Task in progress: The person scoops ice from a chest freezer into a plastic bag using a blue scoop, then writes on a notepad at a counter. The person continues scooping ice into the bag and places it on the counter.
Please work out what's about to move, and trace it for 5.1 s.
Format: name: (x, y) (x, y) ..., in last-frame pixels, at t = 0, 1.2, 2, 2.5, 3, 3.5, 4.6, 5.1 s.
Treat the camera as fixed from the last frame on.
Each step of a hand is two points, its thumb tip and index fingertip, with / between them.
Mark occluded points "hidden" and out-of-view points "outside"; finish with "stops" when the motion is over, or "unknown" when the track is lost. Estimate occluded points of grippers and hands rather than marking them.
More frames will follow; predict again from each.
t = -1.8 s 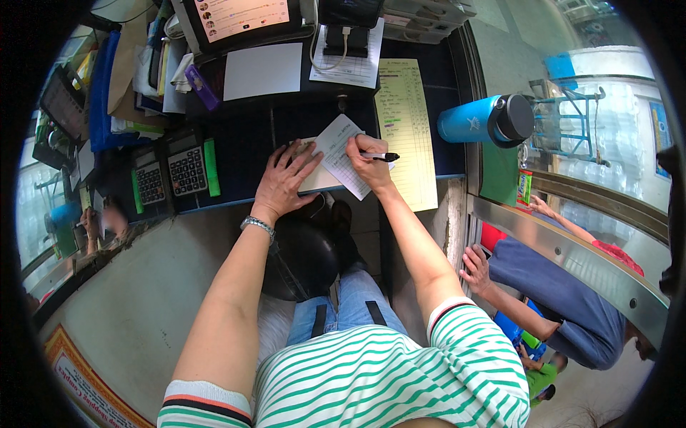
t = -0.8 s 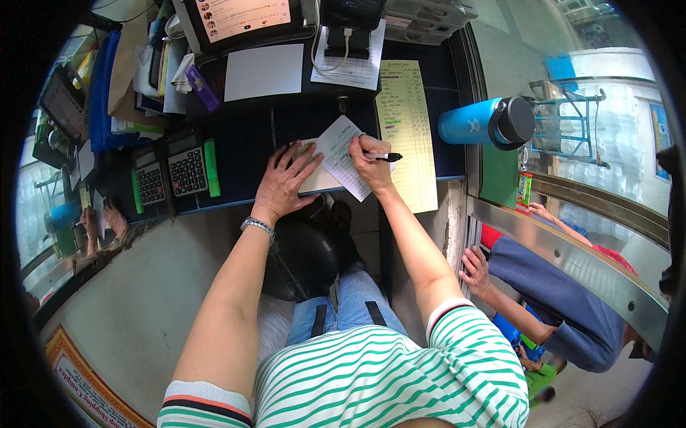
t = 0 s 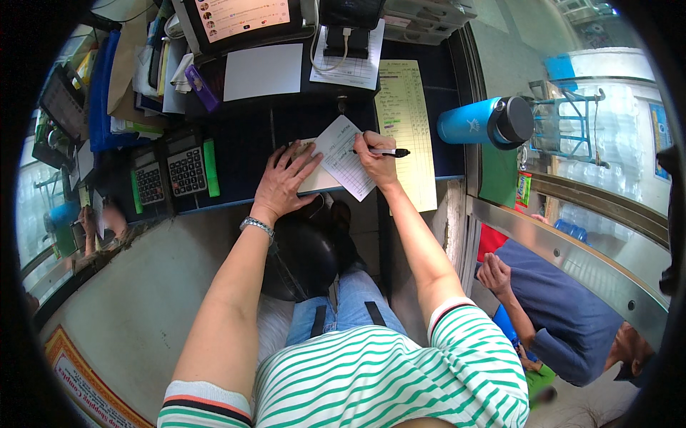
white receipt top sheet: hidden (347, 160) (340, 157) (336, 155) hidden hidden hidden (327, 150)

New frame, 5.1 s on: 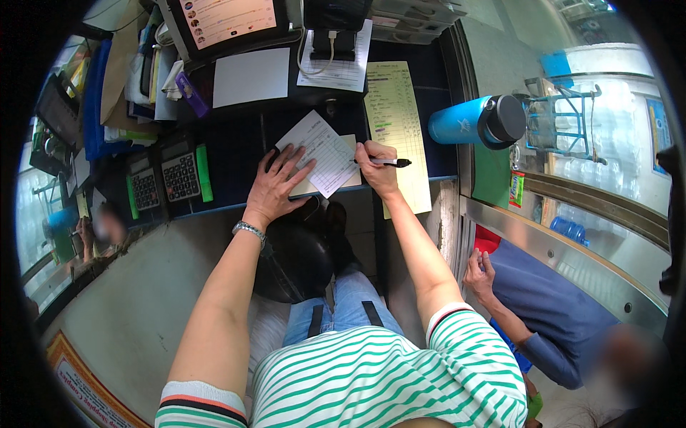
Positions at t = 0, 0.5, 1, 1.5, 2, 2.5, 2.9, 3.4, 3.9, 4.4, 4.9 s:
black and clear pen: (386, 163) (387, 162) (394, 162) (385, 167) (386, 168) (388, 167) (389, 166) (388, 167) (353, 132) (387, 150) (387, 150)
white receipt top sheet: (318, 153) (319, 153) (319, 154) (317, 153) (317, 152) (317, 152) (318, 152) (318, 153) (316, 151) (311, 146) (270, 205)
left hand: (305, 198)/(315, 162) (305, 198)/(315, 162) (305, 198)/(316, 162) (305, 197)/(315, 161) (304, 198)/(314, 161) (305, 197)/(315, 162) (304, 197)/(315, 161) (304, 197)/(314, 161) (308, 195)/(310, 158) (309, 192)/(310, 155) (240, 199)/(283, 173)
right hand: (357, 144)/(367, 162) (360, 143)/(366, 161) (365, 144)/(366, 161) (353, 155)/(366, 172) (354, 153)/(366, 170) (359, 150)/(370, 168) (359, 150)/(372, 168) (361, 150)/(370, 168) (349, 144)/(355, 149) (318, 184)/(318, 169) (296, 239)/(298, 235)

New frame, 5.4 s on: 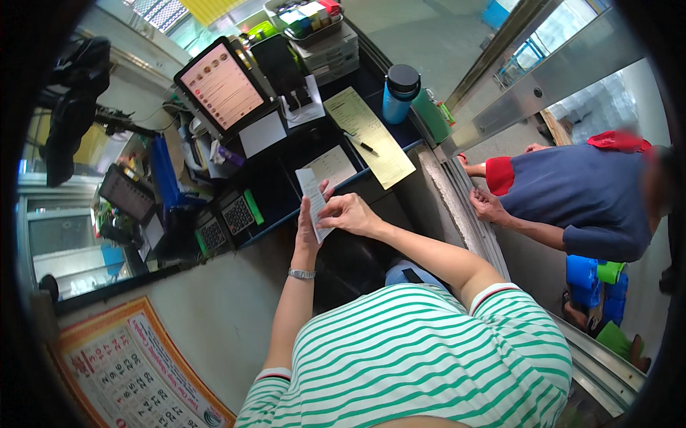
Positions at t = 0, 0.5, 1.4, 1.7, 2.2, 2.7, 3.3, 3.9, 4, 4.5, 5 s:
black and clear pen: (361, 144) (361, 144) (361, 144) (361, 144) (361, 144) (361, 144) (361, 144) (358, 147) (358, 148) (321, 165) (325, 170)
white receipt top sheet: (313, 200) (324, 208) (367, 225) (398, 217) (475, 192) (497, 206) (486, 102) (453, 6) (453, 6) hidden hidden
white receipt duplicate sheet: hidden hidden (341, 236) (351, 239) (306, 214) (286, 168) stops
green highlighter cap: (259, 219) (259, 219) (259, 219) (259, 219) (259, 219) (259, 219) (259, 219) (259, 219) (259, 219) (281, 218) (308, 216)
left hand: (302, 198)/(319, 181) (313, 201)/(333, 185) (331, 215)/(346, 212) (347, 221)/(354, 219) (292, 210)/(299, 205) (279, 180)/(276, 185) (305, 195)/(290, 182) (324, 200)/(318, 186) (316, 201)/(310, 188) (259, 206)/(246, 204) (274, 217)/(262, 212)
right hand: (320, 225)/(322, 216) (329, 232)/(333, 222) (367, 216)/(374, 213) (400, 196)/(399, 193) (502, 196)/(503, 190) (496, 227)/(497, 221) (445, 189)/(445, 182) (369, 153)/(368, 145) (373, 150)/(372, 146) (339, 171)/(336, 165) (370, 171)/(372, 149)

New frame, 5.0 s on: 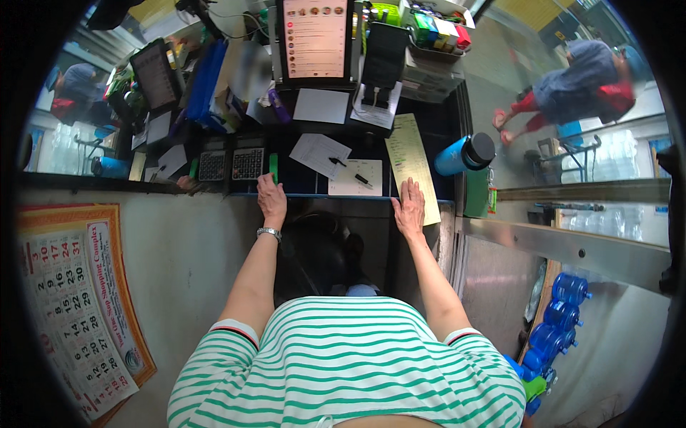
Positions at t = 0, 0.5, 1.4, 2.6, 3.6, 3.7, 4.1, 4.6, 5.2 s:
green highlighter: (273, 167) (373, 222) (382, 237) (357, 217) (413, 251) (419, 259) (462, 224) (434, 176) (426, 177)
green highlighter cap: (319, 211) (354, 231) (368, 235) (345, 227) (394, 237) (401, 243) (373, 184) (378, 191) (382, 198)
blue water bottle with black lid: (463, 155) (463, 155) (463, 155) (456, 111) stops
left hand: (280, 185)/(272, 173) (355, 225)/(359, 222) (380, 231)/(364, 230) (353, 230)/(346, 224) (393, 233)/(385, 230) (392, 230)/(384, 226) (369, 183)/(384, 167) (376, 206)/(398, 193) (373, 194)/(395, 180)
right hand: (392, 198)/(405, 181) (363, 216)/(357, 206) (379, 271)/(395, 228) (429, 118)/(458, 121) (404, 235)/(402, 235) (415, 244)/(416, 246) (456, 215)/(452, 206) (423, 168)/(426, 164) (414, 172)/(416, 169)

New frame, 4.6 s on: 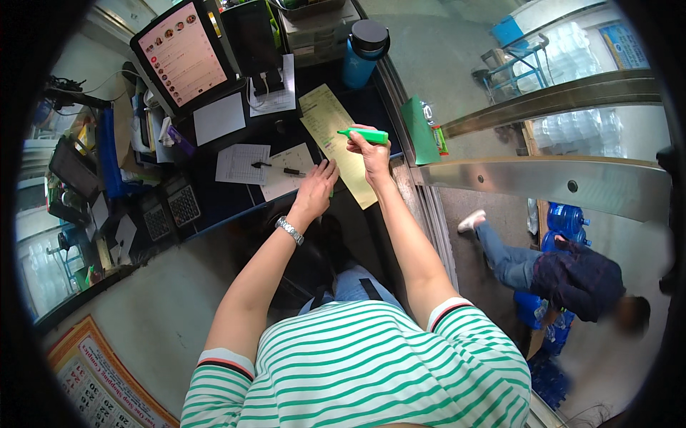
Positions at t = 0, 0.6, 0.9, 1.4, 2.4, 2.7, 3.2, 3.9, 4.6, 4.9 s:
green highlighter: (367, 136) (360, 138) (350, 133) (345, 134) (346, 139) (341, 136) (355, 131) (342, 116) (332, 116) (352, 111)
left hand: (322, 191)/(338, 168) (312, 180)/(330, 155) (312, 179)/(330, 157) (312, 181)/(330, 158) (312, 185)/(330, 160) unknown
right hand: (352, 133)/(353, 126) (346, 140)/(348, 135) (337, 135)/(339, 132) (335, 137)/(337, 133) (334, 140)/(337, 136) (333, 139)/(334, 134) (344, 130)/(344, 128) (330, 116)/(331, 112) (322, 118)/(323, 117) (341, 108)/(342, 106)

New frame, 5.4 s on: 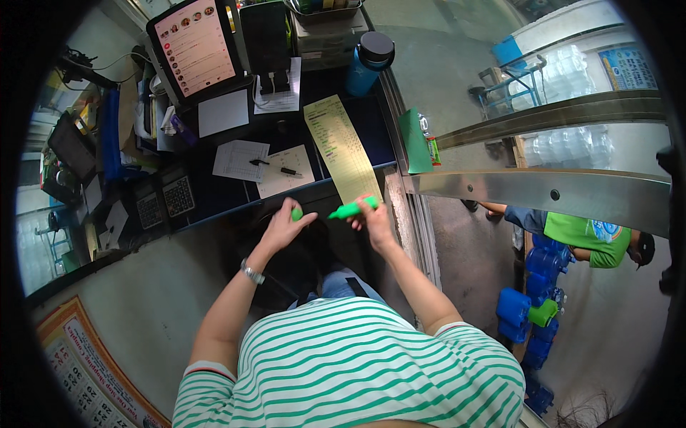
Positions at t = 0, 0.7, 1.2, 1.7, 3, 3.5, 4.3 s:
green highlighter: (356, 208) (313, 264) (302, 229) (329, 116) (308, 180) hidden hidden
green highlighter cap: (296, 214) (283, 247) (287, 216) (330, 103) hidden hidden hidden
left hand: (313, 215)/(296, 213) (293, 247)/(292, 240) (283, 249)/(262, 217) (263, 313)/(247, 296) (278, 339)/(264, 334) (306, 382)/(302, 384) (355, 328)/(358, 324)
right hand: (359, 198)/(355, 200) (314, 249)/(313, 239) (318, 219)/(312, 213) (326, 141)/(327, 121) (275, 261)/(256, 257) (270, 369)/(266, 380) (248, 389)/(247, 395)

